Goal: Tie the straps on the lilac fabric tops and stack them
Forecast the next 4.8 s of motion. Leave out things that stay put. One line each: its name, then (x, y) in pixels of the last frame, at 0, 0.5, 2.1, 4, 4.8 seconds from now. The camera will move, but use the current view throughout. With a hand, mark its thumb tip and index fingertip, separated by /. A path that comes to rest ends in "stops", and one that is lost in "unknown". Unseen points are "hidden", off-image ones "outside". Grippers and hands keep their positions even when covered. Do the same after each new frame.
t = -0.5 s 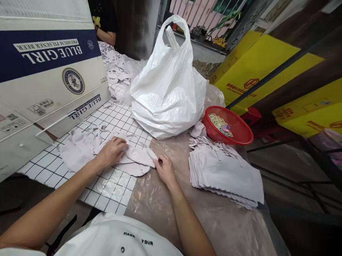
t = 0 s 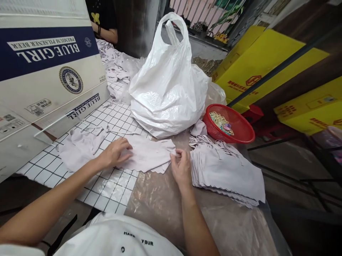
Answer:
lilac fabric top with straps: (147, 154) (146, 154) (158, 172) (161, 193) (146, 187)
left hand: (131, 154)/(131, 151) (127, 163)/(125, 168) (157, 164)/(151, 161) (127, 205)/(127, 199) (125, 171)/(119, 170)
right hand: (172, 153)/(175, 151) (170, 172)/(169, 175) (191, 174)/(189, 175) (178, 197)/(182, 202) (177, 170)/(173, 170)

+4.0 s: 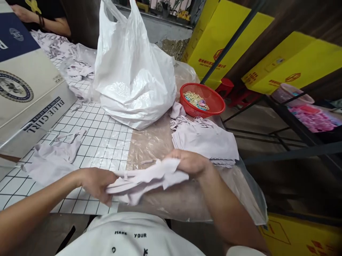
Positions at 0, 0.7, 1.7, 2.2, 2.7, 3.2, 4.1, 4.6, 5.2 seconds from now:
lilac fabric top with straps: (147, 179) (132, 178) (139, 164) (132, 167) (133, 167) (126, 166) (105, 164) (114, 163) (114, 161)
left hand: (113, 200)/(115, 194) (105, 169)/(101, 170) (109, 168)/(112, 166) (98, 161)/(100, 164) (107, 159)/(102, 164) (69, 163)/(75, 158) (80, 156)/(79, 160) (88, 157)/(86, 162) (84, 157)/(83, 162)
right hand: (157, 177)/(163, 181) (157, 154)/(155, 155) (168, 146)/(165, 150) (171, 151)/(172, 158) (167, 153)/(171, 160) (179, 154)/(180, 161) (132, 160)/(126, 154) (151, 168)/(149, 165) (150, 167)/(150, 163)

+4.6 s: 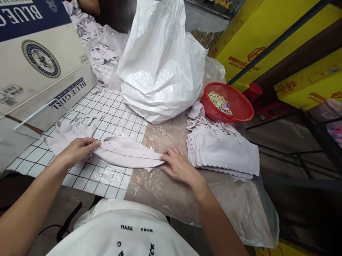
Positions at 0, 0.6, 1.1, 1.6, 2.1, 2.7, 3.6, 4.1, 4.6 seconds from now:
lilac fabric top with straps: (127, 153) (127, 151) (128, 151) (130, 152) (137, 156) (138, 165) (123, 165) (93, 155) (116, 166)
left hand: (104, 143)/(101, 147) (100, 142)/(97, 146) (103, 143)/(99, 148) (102, 144)/(100, 147) (104, 140)/(101, 143) (108, 139)/(103, 143) (104, 137)/(103, 140) (75, 114)/(76, 116) (130, 137)/(130, 133)
right hand: (163, 166)/(161, 162) (161, 164)/(161, 160) (160, 160)/(160, 156) (166, 159)/(163, 159) (175, 162)/(167, 167) (163, 161)/(162, 162) (112, 157)/(120, 157) (175, 153)/(180, 160) (118, 137)/(119, 127)

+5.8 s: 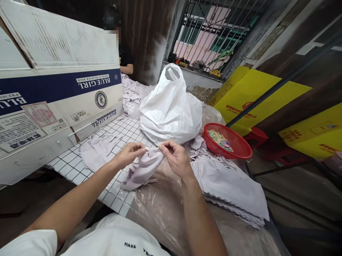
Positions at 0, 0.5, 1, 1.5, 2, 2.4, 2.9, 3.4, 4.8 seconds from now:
lilac fabric top with straps: (143, 168) (139, 162) (162, 153) (161, 160) (169, 157) (171, 157) (167, 164) (142, 177) (166, 179)
left hand: (149, 150)/(144, 154) (157, 142)/(153, 142) (134, 159)/(132, 161) (143, 157)/(140, 161) (151, 163)/(147, 164) (143, 152)/(138, 150) (131, 156)/(123, 158) (106, 185)/(96, 184) (150, 181)/(154, 178)
right hand: (161, 145)/(160, 149) (155, 142)/(154, 145) (195, 123)/(194, 128) (181, 139)/(180, 143) (193, 136)/(192, 140) (209, 141)/(206, 145) (208, 159)/(206, 159) (170, 165)/(168, 168) (203, 169)/(195, 170)

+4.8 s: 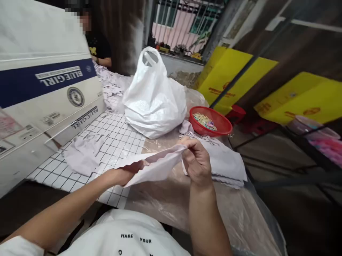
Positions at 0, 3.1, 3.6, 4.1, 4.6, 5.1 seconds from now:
lilac fabric top with straps: (156, 166) (150, 174) (147, 187) (143, 186) (137, 183) (140, 186)
right hand: (184, 149)/(179, 152) (188, 195)/(183, 195) (171, 208)/(170, 212) (140, 150)/(140, 151) (145, 192)/(151, 192) (134, 154)/(139, 156)

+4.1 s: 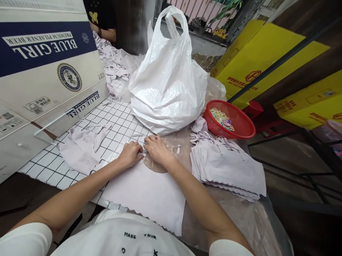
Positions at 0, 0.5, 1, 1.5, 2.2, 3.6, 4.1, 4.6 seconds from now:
lilac fabric top with straps: (147, 191) (140, 186) (144, 191) (141, 190) (139, 191) (149, 184) (146, 191) (145, 191)
left hand: (142, 154)/(141, 153) (140, 152)/(139, 154) (141, 151)/(140, 153) (139, 151)/(140, 152) (139, 150)/(140, 151) (152, 154)/(148, 158) (137, 169)/(137, 169) (141, 168)/(137, 169)
right hand: (146, 149)/(145, 149) (151, 210)/(158, 208) (138, 153)/(144, 156) (135, 155)/(141, 163) (127, 162)/(131, 165) (151, 154)/(151, 154) (143, 165)/(146, 169) (143, 167)/(147, 171)

